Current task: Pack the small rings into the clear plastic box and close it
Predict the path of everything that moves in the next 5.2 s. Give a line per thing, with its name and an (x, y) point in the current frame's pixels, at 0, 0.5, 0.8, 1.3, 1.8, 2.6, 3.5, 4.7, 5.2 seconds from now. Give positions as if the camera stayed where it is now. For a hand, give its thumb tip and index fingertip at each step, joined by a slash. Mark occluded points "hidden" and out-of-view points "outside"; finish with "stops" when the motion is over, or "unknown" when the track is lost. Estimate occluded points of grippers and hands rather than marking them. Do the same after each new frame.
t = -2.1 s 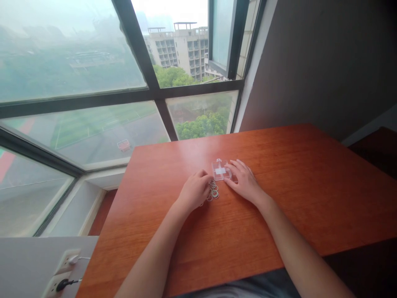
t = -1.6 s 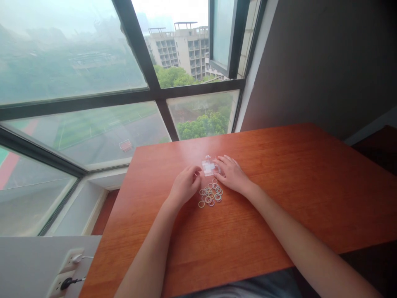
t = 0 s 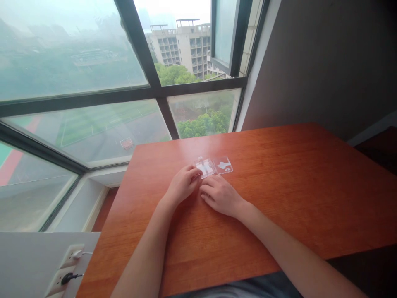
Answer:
left hand: (197, 177)/(203, 178) (200, 178)/(204, 176) (202, 178)/(206, 173) (202, 177)/(206, 173) (198, 174)/(202, 172) (204, 189)/(206, 191) (206, 189)/(207, 192) (205, 188)/(207, 190) (206, 189)/(204, 193)
right hand: (204, 192)/(203, 193) (225, 185)/(221, 186) (224, 187)/(220, 188) (231, 174)/(227, 172) (228, 177)/(224, 176) (223, 183)/(219, 184) (223, 182)/(222, 183) (223, 182)/(224, 184) (226, 184)/(227, 186)

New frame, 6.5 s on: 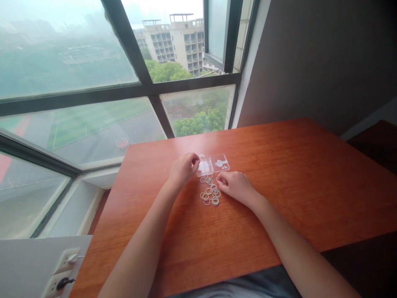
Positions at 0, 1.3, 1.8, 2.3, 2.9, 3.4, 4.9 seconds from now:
left hand: (197, 163)/(198, 164) (201, 177)/(202, 179) (208, 181)/(210, 182) (208, 175)/(208, 175) (195, 167)/(196, 167) (194, 173)/(196, 173) (212, 186)/(213, 190)
right hand: (220, 182)/(220, 183) (209, 162)/(208, 161) (221, 167)/(218, 168) (220, 181)/(218, 184) (217, 184)/(217, 187) (217, 185)/(216, 187) (213, 163)/(211, 164)

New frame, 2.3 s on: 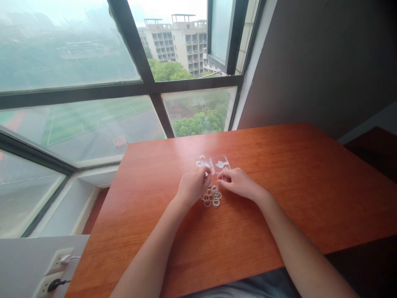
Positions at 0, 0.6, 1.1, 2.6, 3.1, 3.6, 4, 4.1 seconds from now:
left hand: (209, 176)/(209, 176) (196, 167)/(197, 168) (195, 173)/(197, 173) (213, 187)/(214, 191) (203, 168)/(203, 168) (197, 167)/(199, 167) (197, 173)/(200, 173) (196, 175)/(199, 174)
right hand: (221, 182)/(220, 185) (218, 185)/(219, 188) (218, 186)/(217, 188) (215, 164)/(213, 164) (216, 164)/(213, 164) (215, 173)/(213, 175) (220, 182)/(217, 184) (221, 183)/(218, 185)

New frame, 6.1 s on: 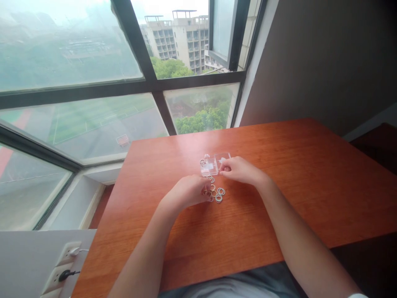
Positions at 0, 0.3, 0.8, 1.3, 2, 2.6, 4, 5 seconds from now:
left hand: (208, 198)/(207, 195) (203, 189)/(204, 192) (201, 188)/(203, 190) (203, 188)/(205, 192) (198, 178)/(199, 181) (202, 167)/(202, 168) (207, 180)/(208, 182) (209, 182)/(209, 185)
right hand: (224, 173)/(223, 176) (227, 181)/(224, 185) (217, 184)/(213, 186) (218, 184)/(215, 186) (216, 174)/(216, 176) (218, 159)/(218, 159) (221, 168)/(219, 170) (222, 187)/(220, 191)

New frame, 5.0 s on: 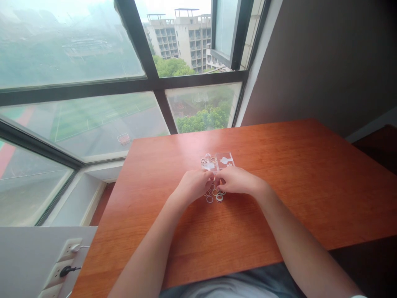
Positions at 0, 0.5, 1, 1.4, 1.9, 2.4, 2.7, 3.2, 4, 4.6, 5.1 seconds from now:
small yellow ring: (215, 193) (215, 191) (214, 180) (214, 171) (216, 158) stops
small pink ring: (206, 193) (206, 193) (206, 193) (206, 193) (206, 193) (206, 193) (206, 192) (205, 190) (205, 157) (207, 158) hidden
left hand: (209, 182)/(209, 184) (208, 166)/(210, 166) (209, 163)/(211, 160) (202, 165)/(204, 164) (201, 172)/(203, 173) (202, 192)/(203, 194) (202, 189)/(202, 194) (203, 187)/(203, 191) (206, 159)/(206, 159) (209, 158)/(209, 159) (204, 165)/(206, 166)
right hand: (223, 186)/(220, 190) (218, 188)/(219, 190) (218, 189)/(218, 192) (217, 174)/(216, 177) (218, 158)/(217, 158) (219, 160)/(218, 161) (219, 161)/(217, 161) (219, 161)/(217, 161) (225, 183)/(223, 187) (225, 181)/(225, 187) (226, 181)/(225, 184)

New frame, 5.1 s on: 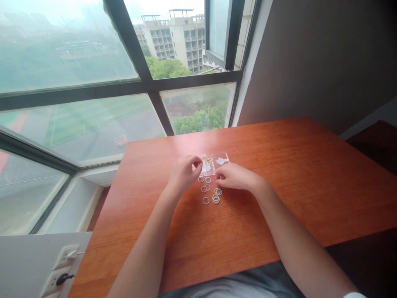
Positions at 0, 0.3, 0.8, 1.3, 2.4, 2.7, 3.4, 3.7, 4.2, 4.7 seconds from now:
small white ring: (201, 180) (201, 179) (201, 177) hidden (201, 170) (203, 172) (203, 172) hidden hidden hidden
small white ring: (208, 180) (208, 180) (208, 180) (208, 177) (213, 176) (212, 175) (208, 163) (207, 164) hidden hidden
small pale green ring: hidden hidden hidden hidden (211, 184) (211, 184) (211, 184) (211, 184) (213, 181) (203, 171)
left hand: (200, 166)/(202, 167) (197, 179)/(199, 182) (196, 180)/(199, 182) (200, 183)/(200, 187) (197, 171)/(199, 173) (197, 169)/(198, 171) (195, 173)/(194, 178) (197, 182)/(199, 187) (211, 185)/(210, 189) (200, 172)/(202, 176)
right hand: (223, 181)/(221, 185) (222, 184)/(221, 187) (215, 180)/(210, 183) (216, 183)/(213, 185) (214, 181)/(217, 182) (216, 182)/(217, 184) (210, 165)/(209, 164) (210, 165)/(208, 164) (214, 159)/(213, 159) (218, 164)/(217, 166)

